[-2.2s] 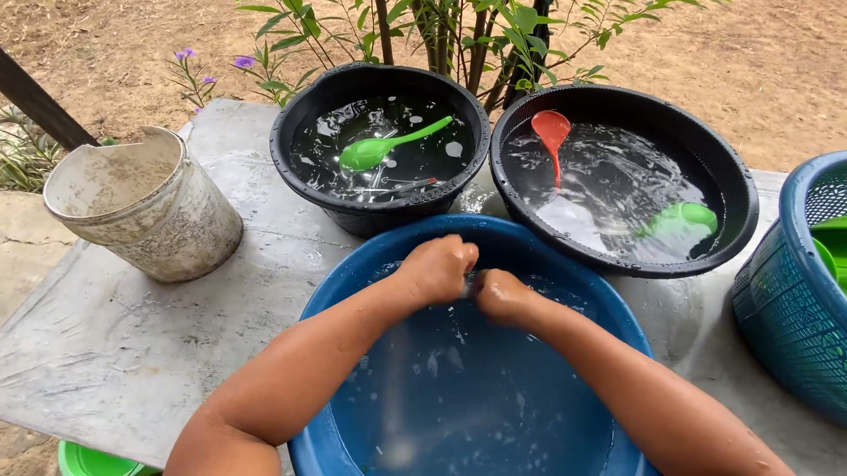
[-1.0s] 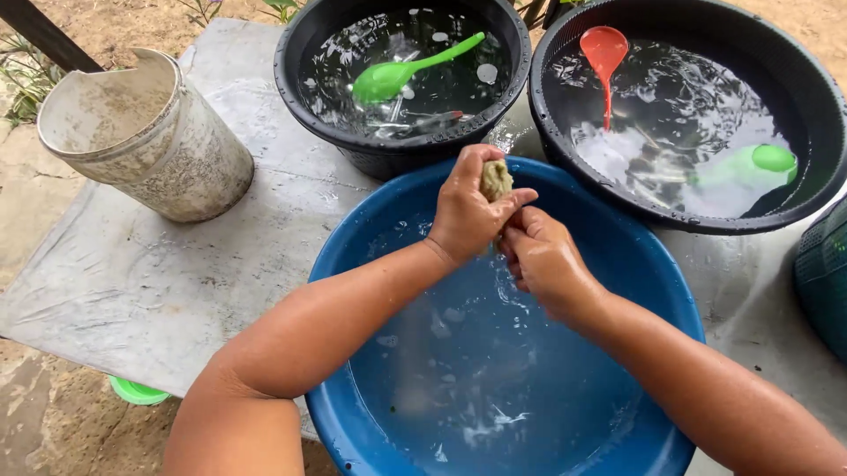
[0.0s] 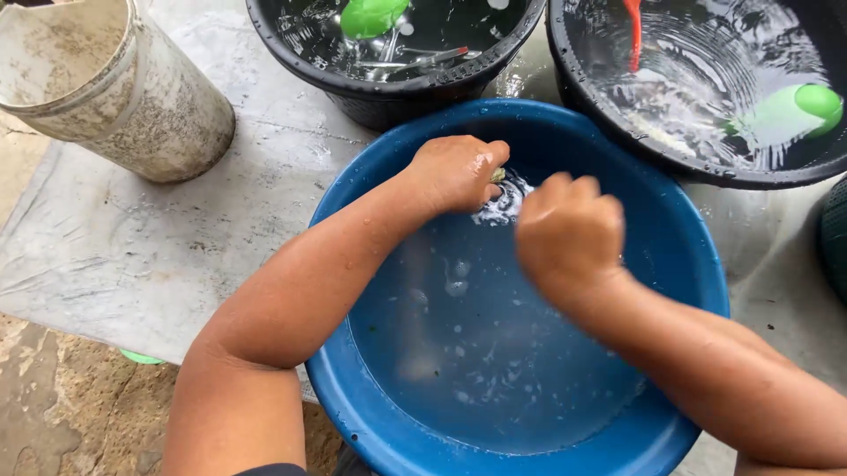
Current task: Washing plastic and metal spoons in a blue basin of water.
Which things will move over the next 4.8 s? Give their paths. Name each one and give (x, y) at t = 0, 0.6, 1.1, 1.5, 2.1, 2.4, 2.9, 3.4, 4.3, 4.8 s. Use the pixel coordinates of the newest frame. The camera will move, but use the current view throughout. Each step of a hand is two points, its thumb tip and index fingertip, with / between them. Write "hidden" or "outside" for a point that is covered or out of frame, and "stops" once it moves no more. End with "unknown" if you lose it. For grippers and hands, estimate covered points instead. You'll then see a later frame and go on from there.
yellowish scrubbing cloth: (498, 175) (494, 186) (495, 156) (495, 124) (474, 99) (514, 179) (515, 170) (515, 162) (507, 161) (476, 209)
metal spoon: hidden hidden (500, 244) (506, 217) (481, 191) (492, 260) (518, 217) (526, 181) (530, 173) (672, 97)
left hand: (497, 196)/(494, 166) (489, 205)/(489, 177) (482, 207)/(496, 189) (521, 137)/(508, 114) (496, 81)/(488, 83) (523, 186)/(522, 171) (509, 219)/(526, 204) (511, 173)/(513, 167) (533, 154)/(520, 146) (489, 248)/(501, 209)
right hand: (539, 215)/(549, 216) (435, 329)/(410, 322) (476, 315)/(456, 303) (498, 236)/(496, 245) (500, 214)/(497, 225) (486, 279)/(472, 267) (538, 239)/(523, 235) (543, 204)/(535, 202) (551, 195)/(540, 183) (696, 136)/(703, 124)

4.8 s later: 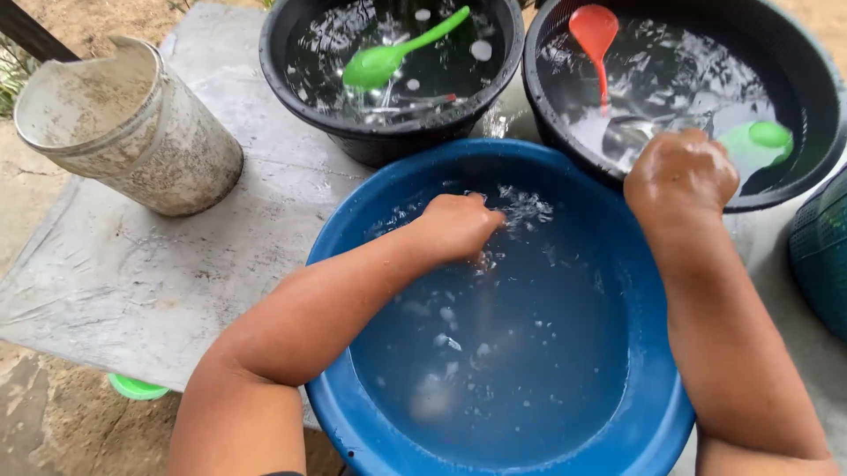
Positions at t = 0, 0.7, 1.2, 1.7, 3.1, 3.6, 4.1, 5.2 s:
yellowish scrubbing cloth: (467, 232) (439, 279) (462, 233) (500, 158) (471, 251) (473, 253) (493, 220) (455, 234)
metal spoon: (443, 389) (443, 389) (443, 389) (443, 389) (443, 389) hidden hidden (504, 209)
left hand: (480, 267)/(490, 232) (468, 252)/(476, 246) (473, 235)/(489, 223) (538, 175)/(510, 147) (448, 282)/(485, 225) (457, 261)/(470, 241) (481, 227)/(502, 220) (515, 180)/(492, 180)
right hand: (659, 165)/(665, 155) (515, 265)/(520, 255) (527, 228)/(523, 227) (506, 213)/(509, 218) (508, 257)/(521, 243) (471, 355)/(449, 347) (487, 316)/(460, 309) (519, 235)/(502, 208)

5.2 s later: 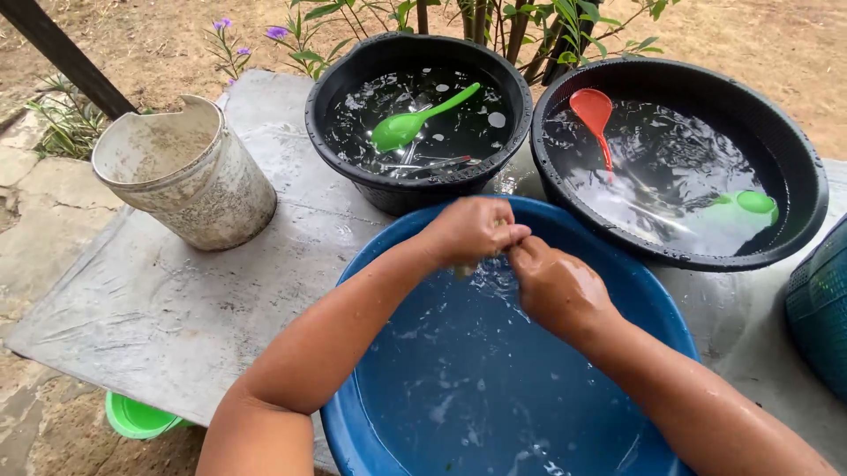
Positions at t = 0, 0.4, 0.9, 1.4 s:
metal spoon: (512, 246) (630, 180) hidden hidden
left hand: (522, 222)/(501, 221) (509, 248)/(492, 239) (478, 306)/(500, 297) (470, 326)/(472, 293)
right hand: (524, 271)/(510, 246) (645, 215)/(643, 206) (645, 224)/(651, 220) (601, 277)/(602, 228)

